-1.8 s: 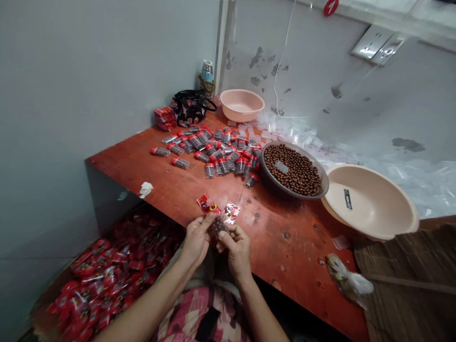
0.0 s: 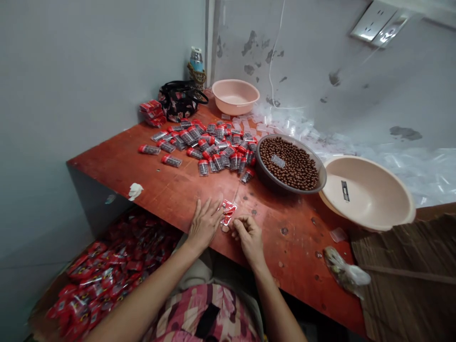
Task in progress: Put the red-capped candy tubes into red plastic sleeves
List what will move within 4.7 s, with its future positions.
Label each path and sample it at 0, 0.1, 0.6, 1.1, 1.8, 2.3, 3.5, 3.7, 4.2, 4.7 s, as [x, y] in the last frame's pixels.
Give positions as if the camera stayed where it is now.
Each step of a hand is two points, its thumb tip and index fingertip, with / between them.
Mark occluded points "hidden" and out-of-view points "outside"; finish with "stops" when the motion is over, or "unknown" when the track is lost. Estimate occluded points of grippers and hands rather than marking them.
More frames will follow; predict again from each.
red plastic sleeve: [226, 212] [226, 212] [220, 216] [205, 205] [208, 200] [216, 202] [213, 210] [175, 214] hidden hidden
red-capped candy tube: [247, 176] [247, 176] [247, 176] [246, 176] [219, 222] [222, 221] [217, 224] [180, 222] hidden hidden
left hand: [224, 217]/[229, 209] [224, 218]/[229, 210] [220, 218]/[223, 221] [206, 207]/[206, 209] [210, 203]/[211, 206] [220, 211]/[221, 215] [220, 222]/[223, 227] [179, 230]/[191, 226] [225, 215]/[229, 205] [223, 218]/[223, 202]
right hand: [237, 219]/[236, 221] [236, 216]/[237, 213] [228, 204]/[229, 201] [242, 179]/[246, 181] [222, 228]/[221, 225] [223, 229]/[223, 224] [220, 225]/[226, 224] [212, 230]/[218, 226] [235, 224]/[233, 227] [234, 209]/[237, 201]

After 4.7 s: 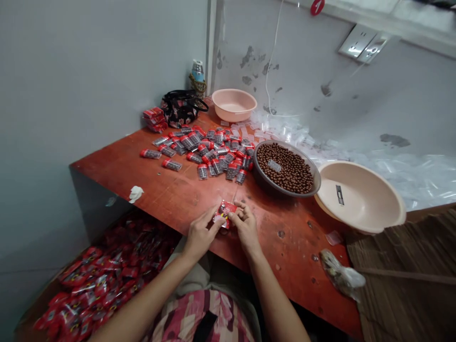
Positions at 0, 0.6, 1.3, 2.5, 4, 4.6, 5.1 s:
red plastic sleeve: [222, 218] [202, 221] [178, 225] [209, 214] hidden hidden hidden
red-capped candy tube: [241, 176] [232, 172] [188, 243] [212, 228] hidden hidden hidden
red plastic sleeve: hidden hidden hidden hidden [224, 215] [218, 222] [206, 213]
right hand: [232, 211]/[235, 204] [230, 173]/[241, 170] [200, 244]/[200, 239] [215, 235]/[215, 232] [235, 219]/[235, 217] [224, 210]/[224, 204] [238, 181]/[241, 181]

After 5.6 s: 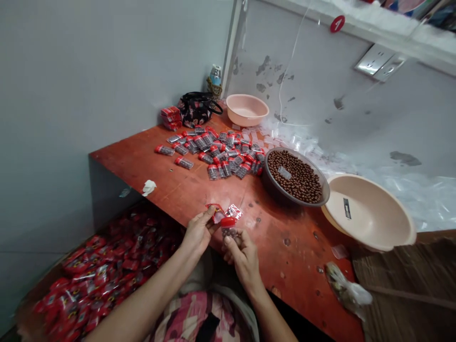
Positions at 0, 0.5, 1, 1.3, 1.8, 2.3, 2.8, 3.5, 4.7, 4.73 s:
red plastic sleeve: [215, 213] [225, 209] [224, 207] [227, 209] [217, 208] [217, 212] [226, 223] [214, 207] [214, 213] [215, 213]
red-capped candy tube: [229, 228] [232, 227] [231, 223] [229, 221] [223, 222] [221, 227] [224, 229] [217, 224] [220, 228] [220, 228]
left hand: [214, 208]/[215, 209] [228, 215]/[229, 218] [231, 220]/[230, 222] [229, 222]/[230, 231] [223, 219]/[224, 226] [222, 226]/[223, 232] [226, 234]/[225, 240] [213, 216]/[218, 224] [219, 225]/[222, 231] [219, 225]/[222, 231]
right hand: [229, 238]/[228, 234] [230, 238]/[233, 233] [230, 234]/[232, 232] [230, 229]/[229, 234] [229, 231]/[230, 228] [224, 236]/[228, 236] [237, 219]/[236, 210] [222, 238]/[221, 237] [226, 236]/[226, 235] [225, 237]/[226, 235]

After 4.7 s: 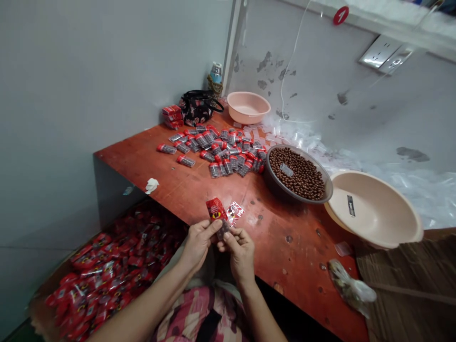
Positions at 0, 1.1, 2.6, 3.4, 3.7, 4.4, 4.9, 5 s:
red plastic sleeve: hidden [233, 212] [216, 210] [205, 198] [213, 200] [219, 200] stops
left hand: [220, 222]/[224, 228] [167, 240]/[175, 232] [215, 212]/[215, 217] [205, 200]/[206, 200] [214, 201]/[214, 205] [220, 206]/[222, 208] [226, 210]/[226, 215] [225, 210]/[225, 210]
right hand: [227, 233]/[228, 232] [223, 230]/[226, 228] [239, 189]/[243, 183] [222, 223]/[222, 222] [224, 224]/[225, 224] stops

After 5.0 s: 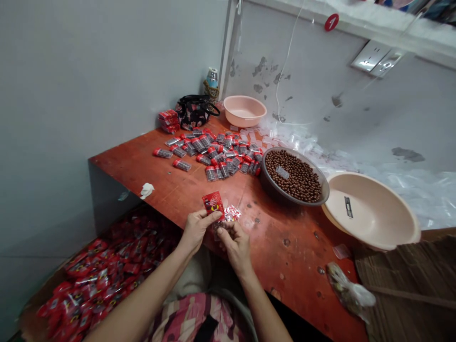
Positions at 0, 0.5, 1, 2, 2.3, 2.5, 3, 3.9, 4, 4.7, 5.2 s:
red plastic sleeve: [213, 204] [215, 205] [214, 210] [212, 208] [214, 211] [210, 212] [206, 215] [206, 219] [207, 219] [206, 220] [197, 220]
red-capped candy tube: [218, 221] [219, 221] [219, 225] [214, 225] [215, 228] [215, 230] [212, 232] [209, 237] [210, 236] [210, 239] [202, 239]
left hand: [220, 214]/[220, 214] [221, 216]/[223, 217] [221, 221]/[222, 224] [217, 216]/[219, 224] [217, 221]/[220, 226] [209, 221]/[217, 226] unknown
right hand: [222, 229]/[222, 228] [222, 228]/[221, 227] [221, 232]/[220, 230] [222, 230]/[223, 231] [222, 229]/[222, 232] [224, 232]/[225, 234] [215, 236]/[218, 236] [214, 240]/[214, 237] [215, 241]/[214, 236] [214, 242]/[215, 236] [209, 243]/[209, 236]

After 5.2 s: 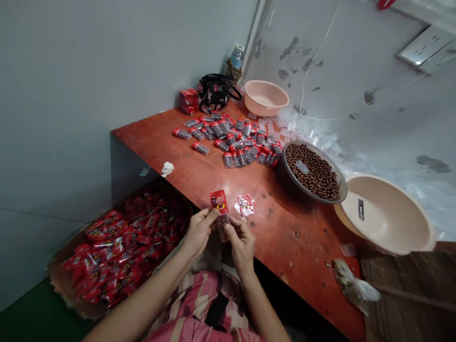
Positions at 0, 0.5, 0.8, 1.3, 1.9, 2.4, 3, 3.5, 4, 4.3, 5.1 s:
red plastic sleeve: [219, 202] [222, 207] [228, 205] [227, 206] [232, 208] [229, 206] [226, 207] [224, 208] [223, 208] [224, 207] [229, 207]
red-capped candy tube: [222, 220] [226, 223] [229, 223] [230, 224] [232, 225] [232, 223] [232, 224] [228, 220] stops
left hand: [218, 211]/[222, 212] [224, 220]/[229, 220] [228, 216]/[230, 214] [234, 217]/[237, 219] [230, 223]/[236, 228] [228, 224]/[229, 213] [227, 226]/[233, 220] [224, 223]/[226, 221] [226, 221]/[226, 221] [228, 222]/[229, 224] [232, 218]/[234, 221]
right hand: [229, 226]/[228, 219] [233, 224]/[232, 223] [235, 227]/[228, 225] [231, 233]/[228, 230] [235, 231]/[232, 236] [233, 233]/[232, 227] [232, 234]/[233, 224] [230, 232]/[232, 222] [231, 232]/[232, 223] [232, 228]/[232, 221] [233, 231]/[231, 229]

